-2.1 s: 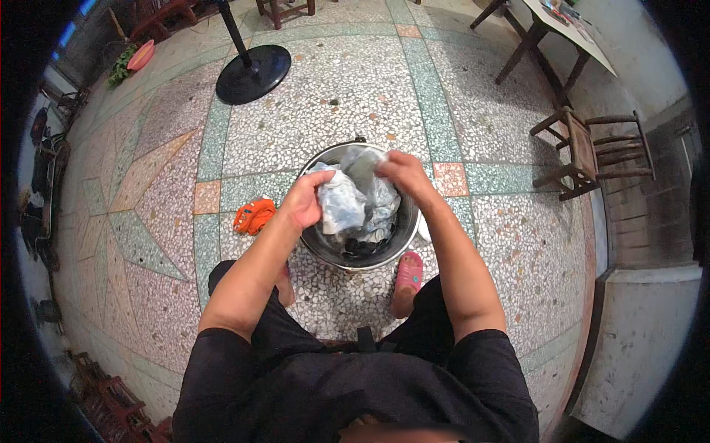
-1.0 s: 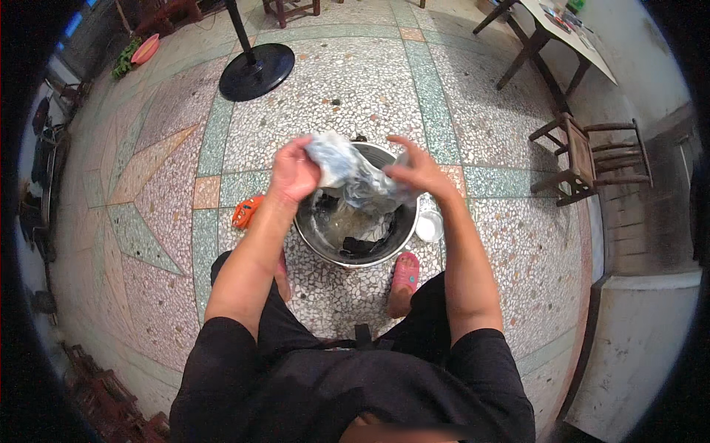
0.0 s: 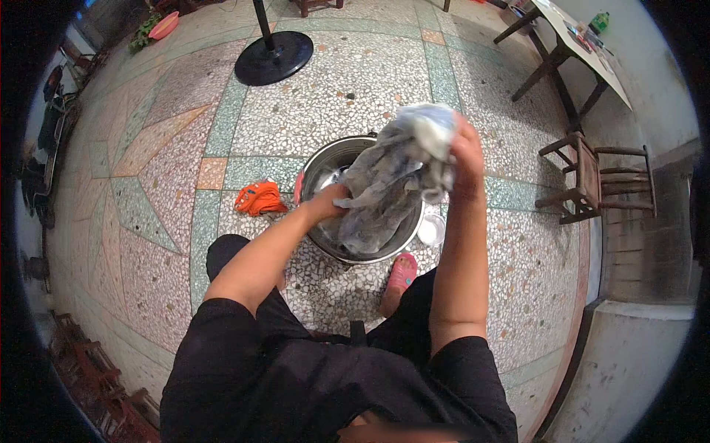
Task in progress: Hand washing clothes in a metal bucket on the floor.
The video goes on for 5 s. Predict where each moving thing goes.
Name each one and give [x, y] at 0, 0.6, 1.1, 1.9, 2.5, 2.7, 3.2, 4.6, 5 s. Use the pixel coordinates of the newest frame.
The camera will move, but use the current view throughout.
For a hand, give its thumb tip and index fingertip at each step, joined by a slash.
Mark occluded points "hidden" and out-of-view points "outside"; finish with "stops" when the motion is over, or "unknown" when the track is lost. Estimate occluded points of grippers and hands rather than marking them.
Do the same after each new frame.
wet blue-and-white garment: [394, 177] [352, 182] [404, 193] [354, 196] [358, 183] [353, 179] [358, 194] [349, 167] [352, 191]
left hand: [345, 208]/[349, 201] [342, 147]/[355, 155] [375, 190]/[390, 174] [345, 152]/[341, 148] [316, 118]/[327, 125] [320, 118]/[323, 124] [341, 131]/[352, 130] [326, 146]/[333, 136] [334, 161]/[344, 135]
right hand: [445, 139]/[423, 118] [358, 186]/[362, 186] [478, 191]/[459, 190] [395, 134]/[384, 141] [404, 146]/[391, 148] [396, 143]/[382, 142] [396, 140]/[388, 139] [331, 182]/[329, 164] [366, 157]/[369, 154]

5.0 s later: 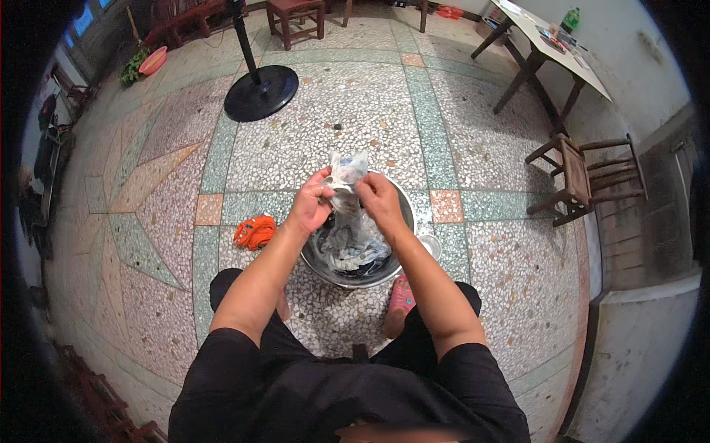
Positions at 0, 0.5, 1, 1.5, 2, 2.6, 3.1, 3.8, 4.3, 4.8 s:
wet blue-and-white garment: [349, 219] [345, 223] [348, 212] [332, 231] [357, 213] [346, 191] [349, 207] [350, 215] [345, 215] [343, 216]
left hand: [330, 193]/[338, 167] [325, 188]/[331, 169] [316, 175]/[320, 167] [325, 175]/[341, 179] [339, 189]/[348, 176] [292, 177]/[331, 162] [322, 212]/[324, 184] [311, 186]/[330, 183] [308, 187]/[327, 185] [314, 184]/[335, 181]
right hand: [360, 187]/[363, 184] [348, 200]/[354, 183] [371, 179]/[370, 182] [331, 204]/[326, 200] [382, 179]/[382, 177] [396, 153]/[390, 144] [397, 169]/[392, 163] [405, 255]/[416, 251] [405, 258]/[413, 256] [430, 202]/[425, 204]

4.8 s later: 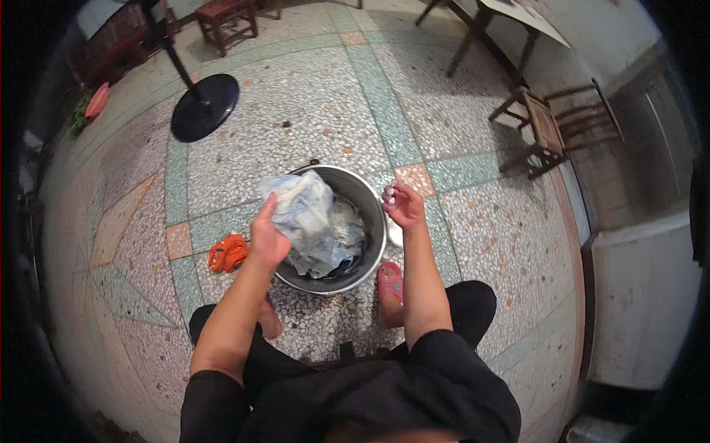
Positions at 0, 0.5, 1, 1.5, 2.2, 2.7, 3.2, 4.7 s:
wet blue-and-white garment: [311, 221] [304, 208] [289, 200] [301, 217] [312, 227] [324, 232] [324, 233] [305, 230]
left hand: [273, 194]/[295, 185] [266, 197]/[285, 189] [242, 179]/[263, 163] [256, 189]/[272, 183] [286, 186]/[297, 165] [278, 183]/[292, 190] [301, 191]/[315, 193] [262, 208]/[261, 205]
right hand: [402, 184]/[397, 187] [277, 212]/[277, 206] [295, 211]/[297, 207] [298, 222]/[293, 212] [322, 184]/[324, 170] [276, 208]/[281, 206] [315, 183]/[317, 188] [394, 246]/[400, 241]

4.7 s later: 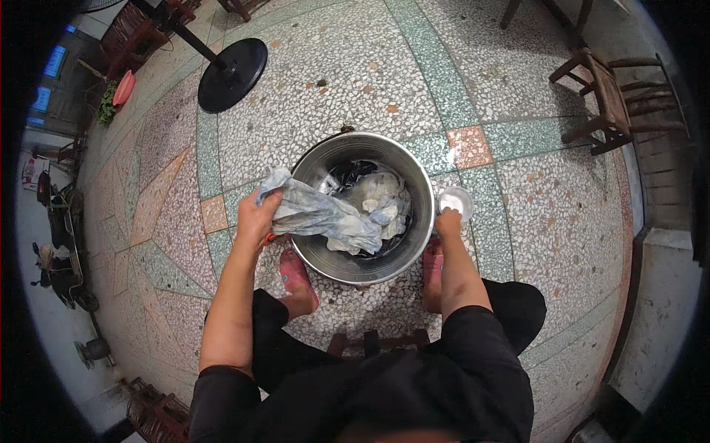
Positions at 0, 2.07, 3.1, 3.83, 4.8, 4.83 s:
wet blue-and-white garment: [331, 214] [359, 216] [351, 225] [333, 218] [362, 226] [351, 234]
left hand: [278, 194]/[279, 189] [299, 190]/[312, 188] [279, 205]/[292, 203] [300, 176]/[327, 176] [308, 183]/[323, 184] [311, 184]/[326, 184]
right hand: [438, 219]/[446, 213] [302, 187]/[311, 193] [279, 213]/[292, 213] [337, 159]/[330, 167] [307, 194]/[315, 196] [311, 192]/[320, 195]

